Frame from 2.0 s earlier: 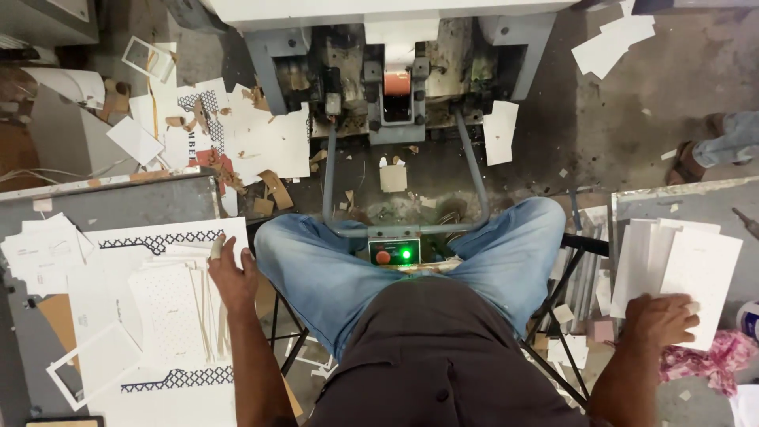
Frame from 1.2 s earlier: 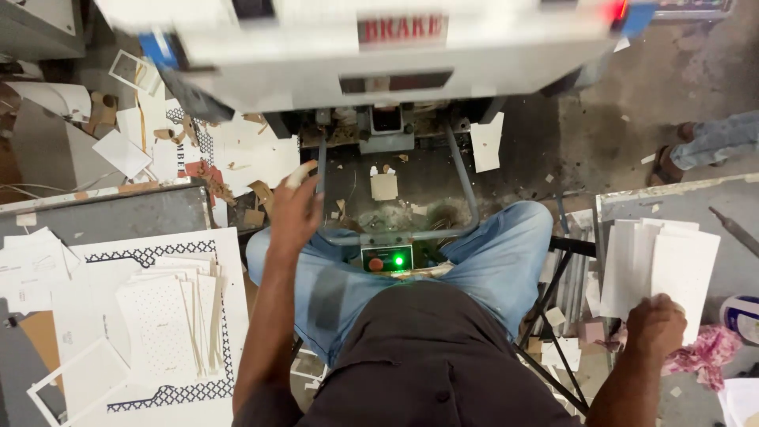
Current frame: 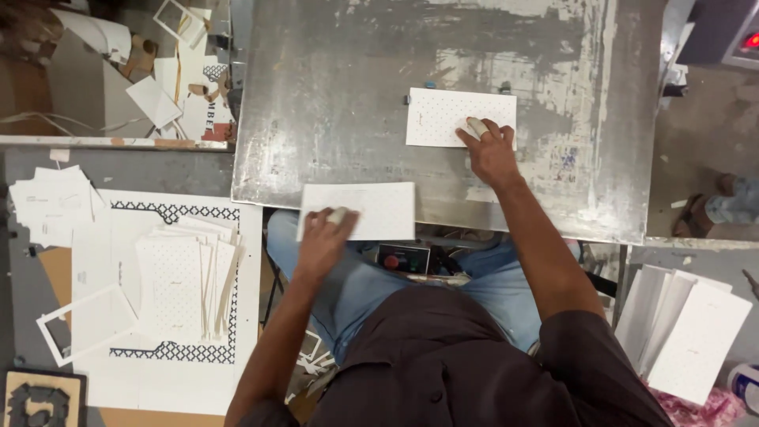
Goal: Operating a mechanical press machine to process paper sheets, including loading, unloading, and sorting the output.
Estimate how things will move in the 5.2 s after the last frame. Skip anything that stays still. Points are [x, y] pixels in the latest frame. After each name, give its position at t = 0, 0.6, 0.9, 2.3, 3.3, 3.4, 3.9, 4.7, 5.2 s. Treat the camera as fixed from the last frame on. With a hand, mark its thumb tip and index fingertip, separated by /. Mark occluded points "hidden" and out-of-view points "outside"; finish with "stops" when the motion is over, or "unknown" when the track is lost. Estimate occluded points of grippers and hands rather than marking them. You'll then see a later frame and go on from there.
white dotted paper card: [358, 211] [139, 264] [167, 282] [168, 293] [168, 293] [168, 293] hidden hidden hidden
white dotted paper card: [461, 120] [466, 92] hidden hidden [387, 212] [367, 216] [155, 247] [158, 292] [151, 205]
white dotted paper card: [700, 343] [700, 343] [700, 343] [726, 337] [458, 127] [458, 125] [451, 127] hidden hidden
left hand: [337, 231]/[354, 213] [160, 302]/[153, 291] [207, 298]/[181, 295] [321, 183]/[321, 161] [370, 233]/[388, 215] [350, 234]/[368, 216] [152, 281]/[155, 271] [193, 296]/[169, 294] [209, 267]/[190, 258]
right hand: [474, 148]/[459, 132] [458, 117]/[473, 83] [555, 107]/[569, 86] [708, 334]/[697, 341] [469, 158]/[454, 139] [468, 154]/[454, 136] [442, 143]/[454, 117] [632, 286]/[693, 296] [636, 347]/[648, 364]

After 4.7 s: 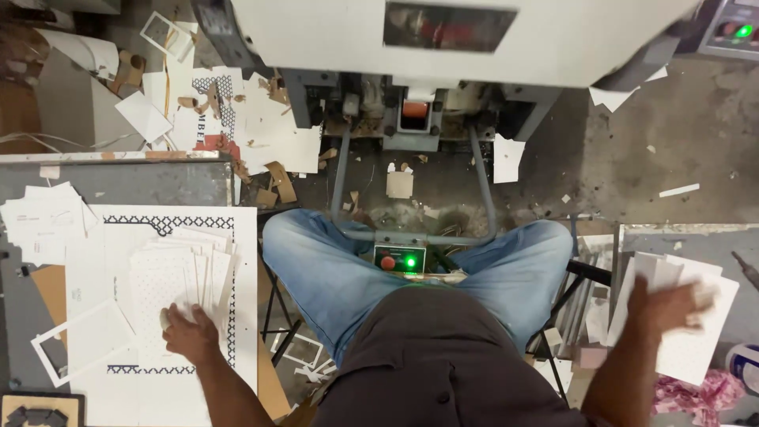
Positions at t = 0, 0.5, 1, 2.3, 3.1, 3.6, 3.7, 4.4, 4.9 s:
white dotted paper card: [161, 304] [149, 215] stops
white dotted paper card: hidden hidden hidden [365, 220] [158, 295] [159, 300] [160, 301] [169, 308] [174, 325]
white dotted paper card: [695, 327] [692, 321] [724, 311] [448, 122] [449, 76] hidden hidden hidden hidden
white dotted paper card: hidden hidden hidden [693, 330] [693, 330] [693, 330] [693, 330] [697, 325] [753, 248]
left hand: [196, 307]/[172, 306] [211, 276]/[191, 269] [261, 216]/[249, 197] [346, 239]/[360, 221] [183, 304]/[167, 293] [193, 306]/[157, 304] [193, 308]/[157, 304] [202, 297]/[170, 312] [313, 168]/[301, 145]
right hand: [636, 274]/[697, 280] [643, 335]/[655, 351] [710, 331]/[699, 353] [467, 149]/[451, 136] [459, 119]/[474, 76] [611, 213]/[649, 194] [629, 259]/[685, 254] [643, 339]/[677, 349] [739, 296]/[734, 287]

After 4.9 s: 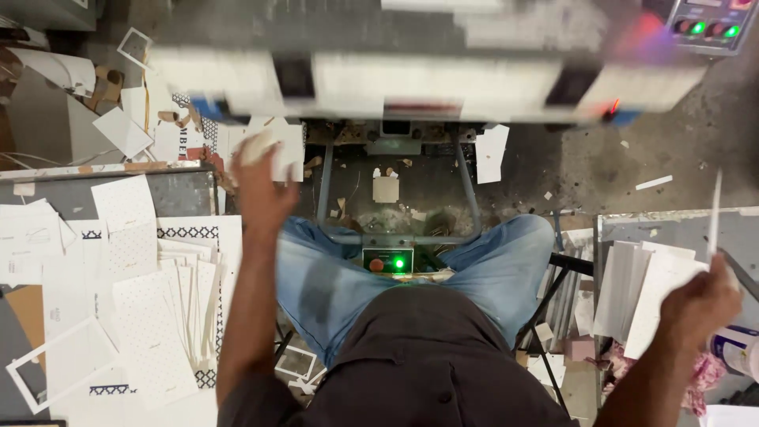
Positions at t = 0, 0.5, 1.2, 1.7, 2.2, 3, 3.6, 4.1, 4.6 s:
white dotted paper card: hidden [436, 133] [309, 217] [102, 286] [140, 322] [133, 322] [133, 322] hidden hidden
white dotted paper card: [715, 225] [496, 118] [428, 117] [423, 95] hidden hidden [438, 8] [419, 161] [314, 199]
white dotted paper card: [662, 306] [662, 306] [662, 306] [662, 306] [662, 306] [670, 311] [695, 201] [457, 123] [427, 115]
left hand: [293, 171]/[280, 148] [435, 184]/[423, 143] [310, 239]/[324, 220] [145, 333]/[136, 319] [182, 332]/[155, 323] [205, 280]/[191, 261] [382, 143]/[395, 120] [421, 219]/[410, 175] [290, 228]/[305, 205]
right hand: [708, 273]/[703, 266] [514, 153]/[503, 136] [447, 144]/[433, 127] [431, 124]/[437, 90] [590, 181]/[609, 163] [626, 316]/[655, 324] [693, 253]/[689, 238] [480, 155]/[466, 136] [451, 143]/[432, 126]

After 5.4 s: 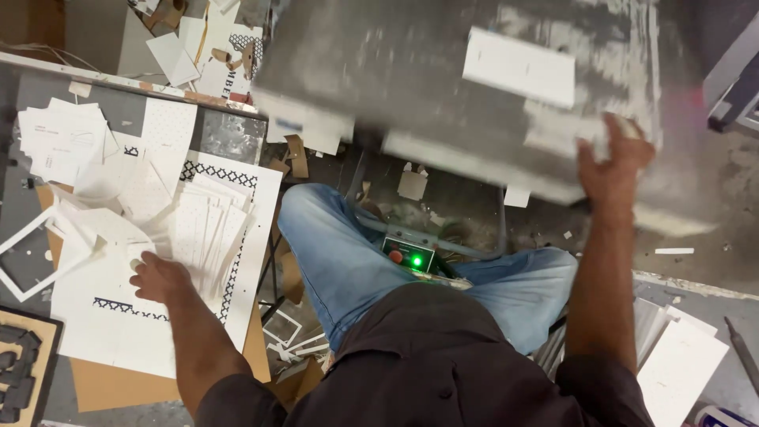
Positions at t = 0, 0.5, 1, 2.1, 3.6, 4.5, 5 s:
white dotted paper card: [519, 68] hidden hidden [495, 137] [180, 270] [192, 274] [192, 274]
white dotted paper card: [681, 374] [681, 374] [688, 389] [634, 174] [520, 62] hidden hidden
white dotted paper card: hidden hidden hidden [675, 392] [675, 392] [669, 391] [699, 387]
left hand: [164, 262]/[151, 257] [182, 256]/[152, 252] [208, 241]/[187, 229] [488, 186]/[488, 148] [209, 276]/[177, 266] [243, 222]/[223, 208] [347, 198]/[350, 179]
right hand: [578, 147]/[602, 119] [647, 336]/[715, 347] [634, 397]/[647, 411] [604, 209]/[602, 194] [512, 115]/[528, 87] [630, 391]/[629, 405] [701, 410]/[696, 409]

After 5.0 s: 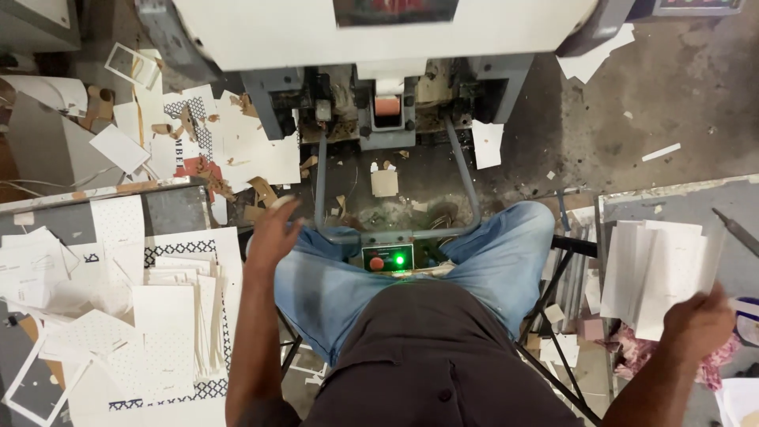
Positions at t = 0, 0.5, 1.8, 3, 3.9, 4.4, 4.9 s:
white dotted paper card: hidden [417, 79] [167, 259] [165, 341] stops
white dotted paper card: [694, 279] [557, 102] [414, 122] hidden hidden [413, 168] [338, 221]
white dotted paper card: hidden [677, 295] [677, 295] [681, 289] [695, 162] [437, 126] [420, 115]
left hand: [301, 219]/[297, 200] [431, 135]/[429, 100] [167, 290]/[167, 278] [190, 308]/[168, 311] [399, 128]/[405, 101] [424, 220]/[413, 178] [319, 242]/[339, 222]
right hand: [705, 299]/[702, 300] [570, 148]/[560, 125] [407, 143]/[415, 112] [642, 309]/[653, 319] [696, 218]/[693, 201] [467, 149]/[448, 133] [443, 142]/[426, 127]

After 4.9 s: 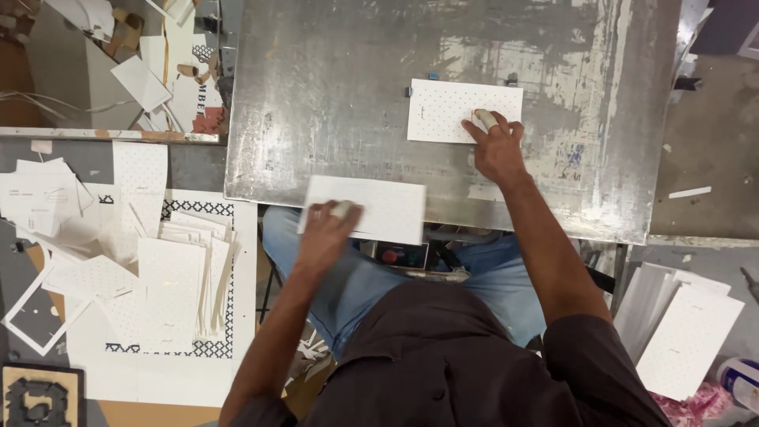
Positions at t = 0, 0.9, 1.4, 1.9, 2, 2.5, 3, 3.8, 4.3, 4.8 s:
white dotted paper card: [363, 210] [173, 287] [166, 291] [170, 296] [170, 296] [170, 296] [170, 296] [170, 296] hidden hidden
white dotted paper card: [465, 113] [490, 4] hidden hidden hidden hidden [450, 157] [247, 211] [175, 285] [168, 293]
white dotted paper card: [690, 342] [690, 342] [690, 340] [691, 338] [693, 337] outside [502, 131] [469, 114] [479, 70] hidden
left hand: [335, 223]/[359, 207] [206, 291]/[177, 289] [198, 267]/[176, 265] [226, 232]/[206, 220] [236, 221]/[217, 206] [444, 114]/[456, 98] [449, 213]/[446, 169] [228, 228]/[235, 220] [210, 287]/[184, 285] [213, 256]/[189, 253]
right hand: [480, 143]/[466, 124] [575, 95]/[582, 75] [642, 324]/[691, 343] [642, 332]/[651, 348] [657, 339]/[656, 353] [744, 262]/[749, 243] [501, 150]/[486, 129] [453, 147]/[456, 117] [481, 103]/[491, 74] [635, 278]/[696, 290]

